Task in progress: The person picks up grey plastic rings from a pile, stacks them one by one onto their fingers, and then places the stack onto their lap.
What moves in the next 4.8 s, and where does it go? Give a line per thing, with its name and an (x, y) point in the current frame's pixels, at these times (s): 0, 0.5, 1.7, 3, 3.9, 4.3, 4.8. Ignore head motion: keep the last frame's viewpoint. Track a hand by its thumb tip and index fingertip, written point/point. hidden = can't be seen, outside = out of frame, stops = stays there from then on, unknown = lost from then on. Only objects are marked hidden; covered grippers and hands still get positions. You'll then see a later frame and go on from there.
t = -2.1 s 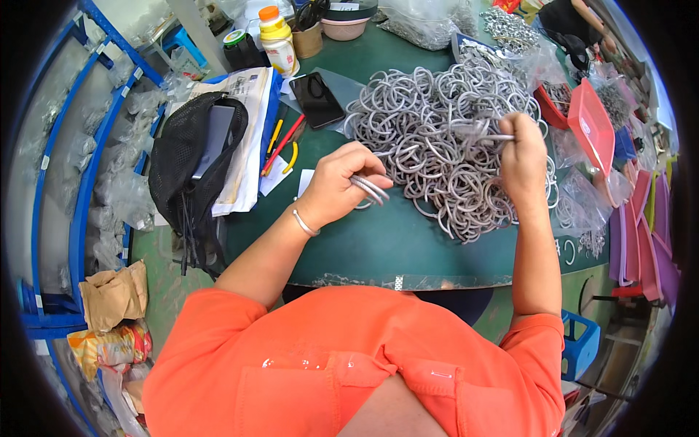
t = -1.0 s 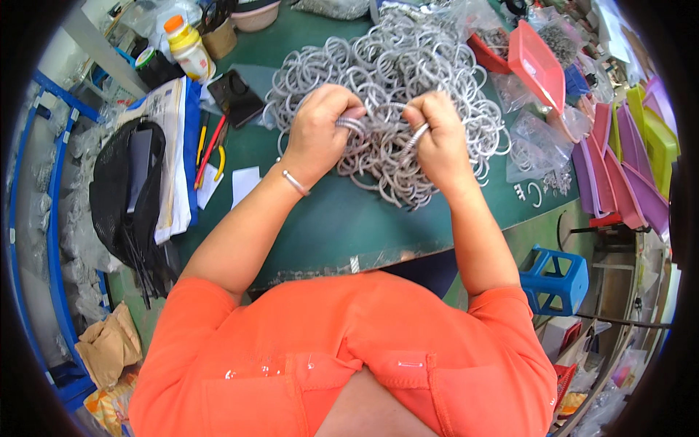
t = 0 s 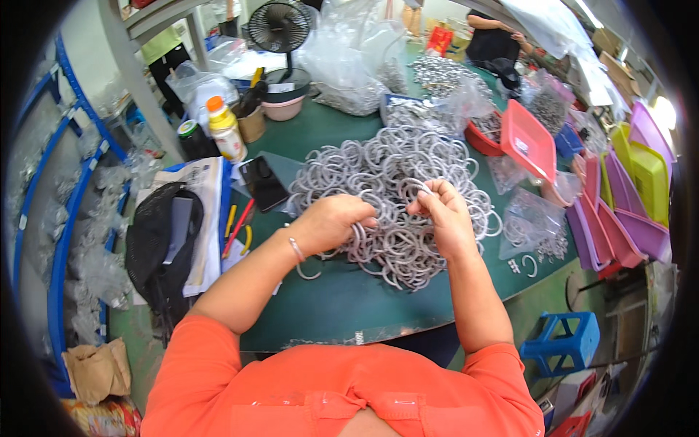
bunch of grey rings: (358, 234) (359, 248) (303, 266) (298, 257) (337, 257) (360, 265) (343, 282)
left hand: (371, 227)/(369, 218) (358, 246)/(355, 228) (324, 246)/(326, 246) (300, 237)/(301, 215) (219, 149)/(212, 146) (358, 285)/(356, 254) (331, 277)/(337, 266)
right hand: (420, 193)/(418, 188) (355, 270)/(352, 241) (402, 182)/(402, 186) (293, 266)/(288, 213) (340, 252)/(328, 239) (370, 260)/(367, 241) (402, 220)/(400, 215)

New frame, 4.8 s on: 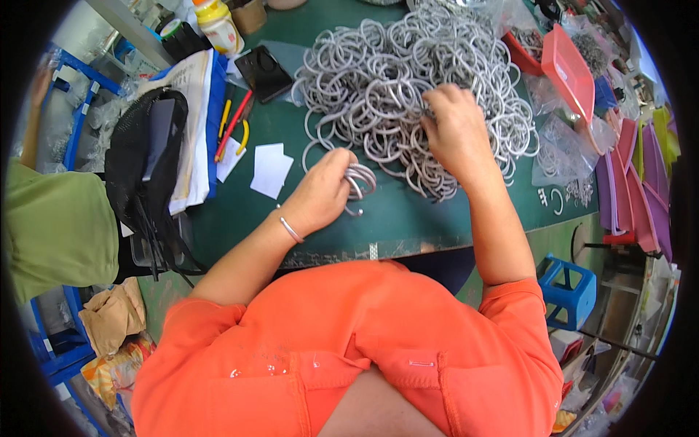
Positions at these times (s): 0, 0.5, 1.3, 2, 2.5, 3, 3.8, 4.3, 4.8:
bunch of grey rings: (358, 184) (361, 164) (340, 204) (344, 203) (357, 207) (349, 207) stops
thin grey ring: hidden (458, 21) (559, 165) (552, 166) hidden hidden hidden hidden hidden
left hand: (343, 177)/(351, 163) (363, 156)/(362, 135) (348, 191)/(345, 187) (351, 189)/(348, 184) (359, 197)/(367, 187) (380, 118)/(377, 104) (394, 90)/(389, 77) unknown
right hand: (434, 115)/(432, 108) (456, 21)/(462, 18) (571, 168)/(565, 166) (560, 172)/(556, 176) (570, 117)/(570, 114) unknown

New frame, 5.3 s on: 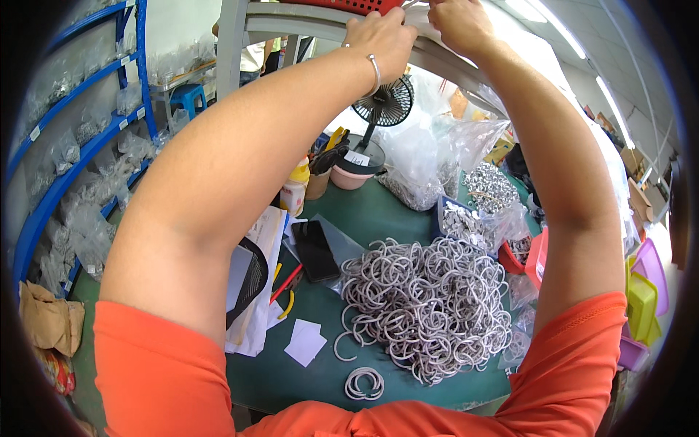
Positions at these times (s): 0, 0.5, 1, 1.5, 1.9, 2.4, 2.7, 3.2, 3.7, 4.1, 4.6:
small clear zip bag: hidden hidden outside (238, 61) (159, 117) (178, 118) (184, 118) (198, 105) (204, 114) (200, 122) (189, 122)
left hand: (389, 47)/(408, 34) (384, 49)/(407, 34) (416, 39)/outside (217, 55)/(219, 69) (153, 111)/(154, 120) (171, 116)/(173, 118) (175, 119)/(177, 117) (192, 109)/(196, 114) (195, 105)/(191, 117) (189, 115)/(188, 122) (183, 112)/(182, 119)
right hand: (438, 20)/(440, 17) (440, 29)/(434, 23) outside (488, 202)/(473, 208) (437, 356)/(437, 352) (460, 382)/(457, 382) (460, 385)/(457, 385) (467, 388)/(464, 384) (472, 379)/(467, 379) stops

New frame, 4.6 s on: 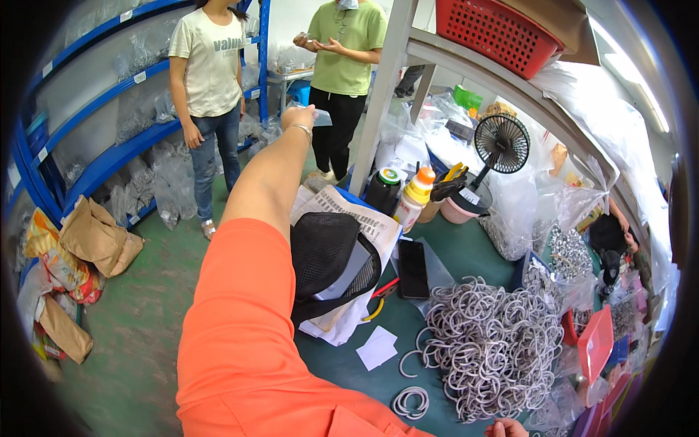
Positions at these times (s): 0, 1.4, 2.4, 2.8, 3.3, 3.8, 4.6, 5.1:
small clear zip bag: (318, 117) (262, 116) (250, 123) (227, 125) (227, 114) (260, 125) (258, 103) hidden
left hand: (313, 106)/(311, 112) (265, 113)/(259, 111) (254, 125)/(252, 122) (220, 130)/(226, 127) (225, 121)/(231, 118) (258, 119)/(259, 118) (252, 108)/(253, 108) (411, 298)/(426, 281)
right hand: (499, 424)/(495, 424) (496, 418)/(493, 415) (496, 419)/(493, 417) (480, 418)/(480, 415) (435, 412)/(441, 404) (439, 413)/(443, 406) (441, 414)/(443, 410) (425, 399)/(431, 392)

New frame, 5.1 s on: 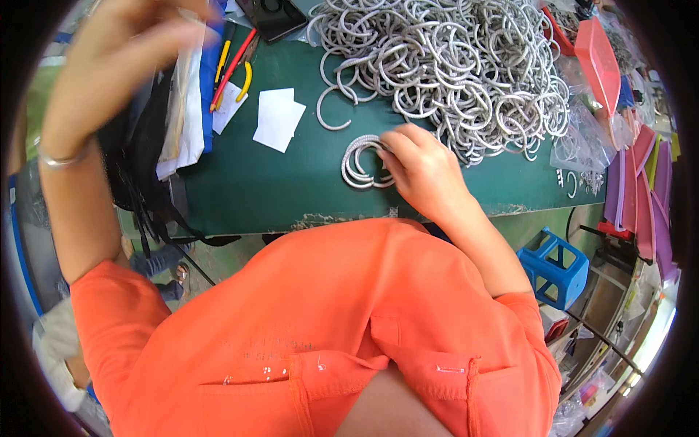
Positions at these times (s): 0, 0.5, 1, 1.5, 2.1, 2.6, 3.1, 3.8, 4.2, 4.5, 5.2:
bunch of grey rings: (368, 162) (373, 173) (454, 196) (448, 183) (455, 79) (501, 50) (547, 114) (474, 168) (396, 174) (378, 171) (374, 170)
grey open ring: (335, 108) (336, 106) (337, 104) (349, 76) (368, 80) (383, 84) (362, 82) (393, 146) (398, 193) hidden hidden
left hand: (186, 41)/(205, 3) (346, 104)/(345, 93) (322, 95)/(318, 92) (329, 79)/(331, 55) (381, 69)/(372, 59) (387, 80)/(383, 74) (373, 71)/(367, 60) (418, 140)/(413, 106) (390, 164)/(424, 109) (369, 156)/(384, 151) (383, 157)/(380, 147)
right hand: (389, 154)/(389, 142) (392, 163)/(395, 154) (445, 167)/(447, 167) (431, 152)/(435, 141) (470, 75)/(468, 68) (519, 61)/(516, 36) (525, 64)/(531, 64) (442, 127)/(423, 128) (391, 163)/(388, 148) (468, 88)/(466, 78) (501, 50)/(496, 45)

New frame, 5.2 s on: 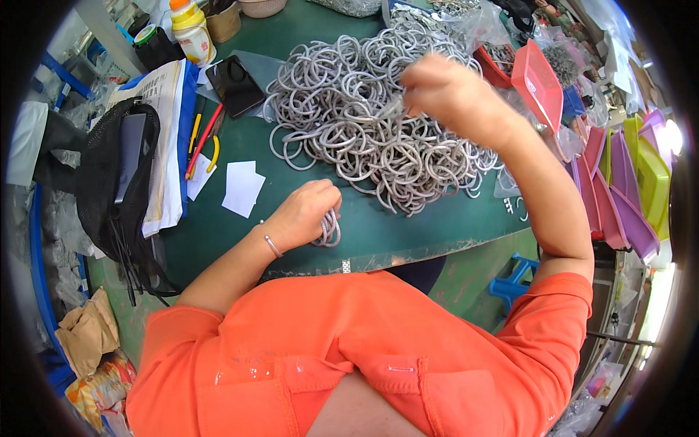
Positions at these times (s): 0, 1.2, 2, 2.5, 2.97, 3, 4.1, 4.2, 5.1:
bunch of grey rings: (327, 227) (324, 223) (343, 236) (336, 227) (332, 217) (332, 216) (334, 226) (334, 224) (299, 172)
pair of grey open rings: (395, 106) (374, 231) (357, 201) hidden hidden hidden hidden hidden hidden
left hand: (334, 215)/(330, 206) (331, 216)/(318, 205) (340, 224)/(334, 216) (334, 218)/(330, 209) (338, 210)/(336, 198) (332, 208)/(333, 196) (332, 211)/(337, 196) (332, 210)/(336, 195) (295, 156)/(295, 145)
right hand: (423, 109)/(418, 106) (386, 228)/(390, 216) (355, 214)/(349, 197) (420, 154)/(427, 154) (357, 198)/(356, 189) (360, 188)/(358, 179) (337, 165)/(334, 156) (329, 156)/(329, 150) (371, 145)/(382, 146)

